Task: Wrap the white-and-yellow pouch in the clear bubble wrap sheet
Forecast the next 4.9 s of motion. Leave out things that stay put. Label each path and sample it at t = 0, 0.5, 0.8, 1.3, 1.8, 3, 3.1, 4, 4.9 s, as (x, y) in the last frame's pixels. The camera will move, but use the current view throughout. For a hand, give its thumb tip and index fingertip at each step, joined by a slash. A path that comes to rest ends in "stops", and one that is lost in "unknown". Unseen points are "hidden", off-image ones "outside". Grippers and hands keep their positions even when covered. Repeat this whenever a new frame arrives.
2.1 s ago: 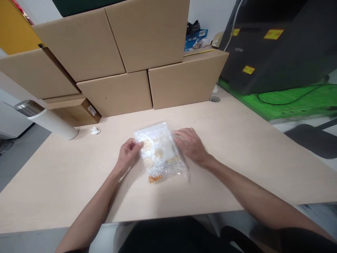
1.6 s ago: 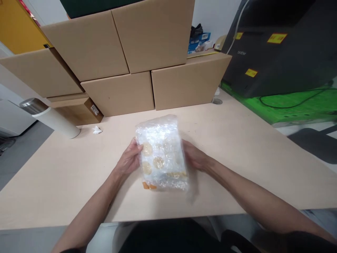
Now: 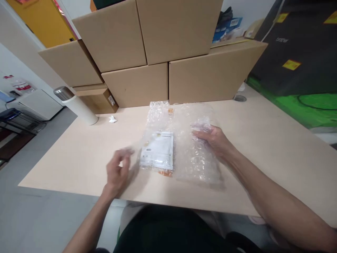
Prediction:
white-and-yellow pouch: (157, 150) (157, 150) (150, 152) (132, 149) (128, 150) (150, 143) (152, 143) (189, 136) (191, 161)
clear bubble wrap sheet: (179, 144) (177, 145) (178, 145) (175, 143) (173, 142) (175, 133) (175, 132) (185, 127) (186, 153)
left hand: (130, 154)/(131, 150) (143, 157)/(143, 162) (139, 153)/(138, 160) (120, 152)/(120, 156) (118, 152)/(117, 157) (166, 149)/(165, 143) (169, 152)/(167, 145) (195, 141)/(197, 128) (185, 139)/(189, 129)
right hand: (192, 132)/(195, 129) (198, 134)/(201, 132) (199, 135)/(202, 134) (204, 134)/(205, 130) unknown

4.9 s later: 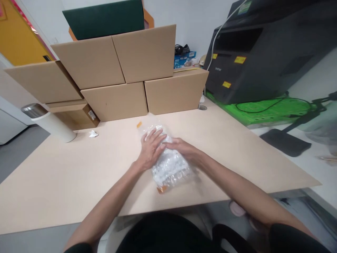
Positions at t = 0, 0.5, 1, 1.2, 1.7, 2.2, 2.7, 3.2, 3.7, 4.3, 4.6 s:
white-and-yellow pouch: (167, 162) (160, 158) (156, 149) (156, 149) (156, 150) (156, 149) (155, 150) (152, 154) (156, 160) (157, 157) (140, 153)
clear bubble wrap sheet: (167, 159) (163, 162) (160, 152) (160, 153) (159, 155) (158, 153) (157, 153) (153, 157) (157, 161) (166, 157) (159, 146)
left hand: (163, 145)/(166, 136) (129, 143)/(148, 144) unknown
right hand: (162, 144)/(162, 144) (162, 142)/(162, 143) (159, 139)/(159, 132) (159, 143)/(156, 138) (164, 166)/(159, 137) (161, 164)/(159, 137) (165, 144)/(167, 140) (167, 153)/(170, 151) (165, 148)/(160, 148) (159, 153)/(160, 145) (168, 140)/(172, 137)

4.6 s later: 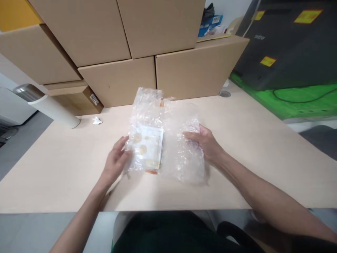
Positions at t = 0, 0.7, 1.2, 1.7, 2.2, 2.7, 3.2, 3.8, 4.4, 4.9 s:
white-and-yellow pouch: (146, 148) (146, 148) (143, 151) (117, 151) (112, 154) (116, 153) (145, 144) (162, 143) (179, 128) (184, 155)
clear bubble wrap sheet: (168, 139) (161, 139) (163, 140) (165, 139) (157, 141) (151, 138) (163, 130) (165, 128) (176, 120) (180, 150)
left hand: (134, 152)/(130, 136) (100, 162)/(89, 154) (131, 153)/(129, 161) (106, 155)/(104, 161) (105, 155)/(102, 153) (110, 149)/(119, 149) (158, 153)/(156, 145) (155, 138)/(152, 125) (190, 143)/(190, 131) (167, 126)/(168, 115)
right hand: (183, 133)/(186, 129) (189, 130)/(194, 127) (190, 132)/(193, 128) (195, 128)/(200, 120) (126, 152)/(123, 147) (126, 139)/(124, 151) (154, 134)/(152, 132) (157, 127)/(154, 133) (188, 115)/(187, 119) (183, 138)/(178, 132)

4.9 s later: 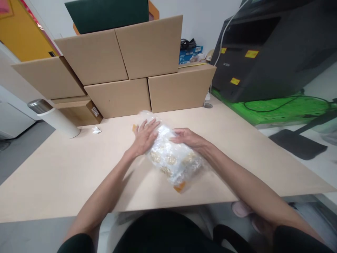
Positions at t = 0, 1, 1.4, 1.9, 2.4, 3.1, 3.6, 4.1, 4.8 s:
white-and-yellow pouch: (171, 155) (159, 145) (159, 146) (158, 146) (157, 145) (150, 143) (152, 151) (155, 152) (140, 156)
clear bubble wrap sheet: (171, 153) (161, 148) (160, 149) (160, 149) (159, 148) (153, 147) (152, 151) (155, 149) (158, 144)
left hand: (159, 132)/(160, 124) (150, 146)/(146, 134) (152, 162)/(147, 135) stops
right hand: (170, 141)/(168, 137) (163, 143)/(159, 136) (169, 159)/(162, 136) (168, 160)/(162, 136) (166, 156)/(162, 135) (159, 133)/(162, 127) (164, 132)/(162, 132) (155, 145)/(155, 140) (168, 131)/(170, 123)

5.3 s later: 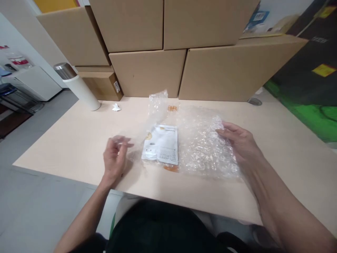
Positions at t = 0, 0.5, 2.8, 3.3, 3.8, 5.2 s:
white-and-yellow pouch: (161, 144) (160, 145) (130, 143) (133, 141) (138, 137) (198, 136)
clear bubble wrap sheet: (187, 138) (180, 143) hidden (164, 135) (168, 134) (196, 130)
left hand: (126, 142)/(125, 139) (150, 148)/(145, 153) (114, 147)/(113, 145) unknown
right hand: (216, 131)/(221, 124) (211, 137)/(218, 129) unknown

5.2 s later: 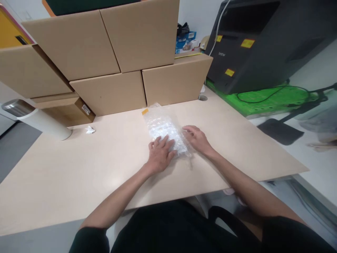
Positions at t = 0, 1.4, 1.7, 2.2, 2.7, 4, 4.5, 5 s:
white-and-yellow pouch: (168, 138) (157, 141) (156, 142) (157, 143) (156, 141) (140, 138) (146, 138) (151, 153)
clear bubble wrap sheet: (166, 134) (159, 144) (158, 145) (158, 145) (157, 144) (155, 138) (158, 135) (157, 142)
left hand: (175, 151)/(174, 141) (148, 140)/(141, 130) (152, 147)/(146, 132) (151, 158)/(147, 134) (150, 155)/(146, 132) (135, 137)/(140, 136) (141, 141)/(146, 142) (138, 162)/(115, 150)
right hand: (182, 133)/(180, 132) (158, 132)/(159, 126) (160, 148)/(159, 130) (164, 154)/(160, 130) (163, 150)/(160, 129) (173, 127)/(172, 122) unknown

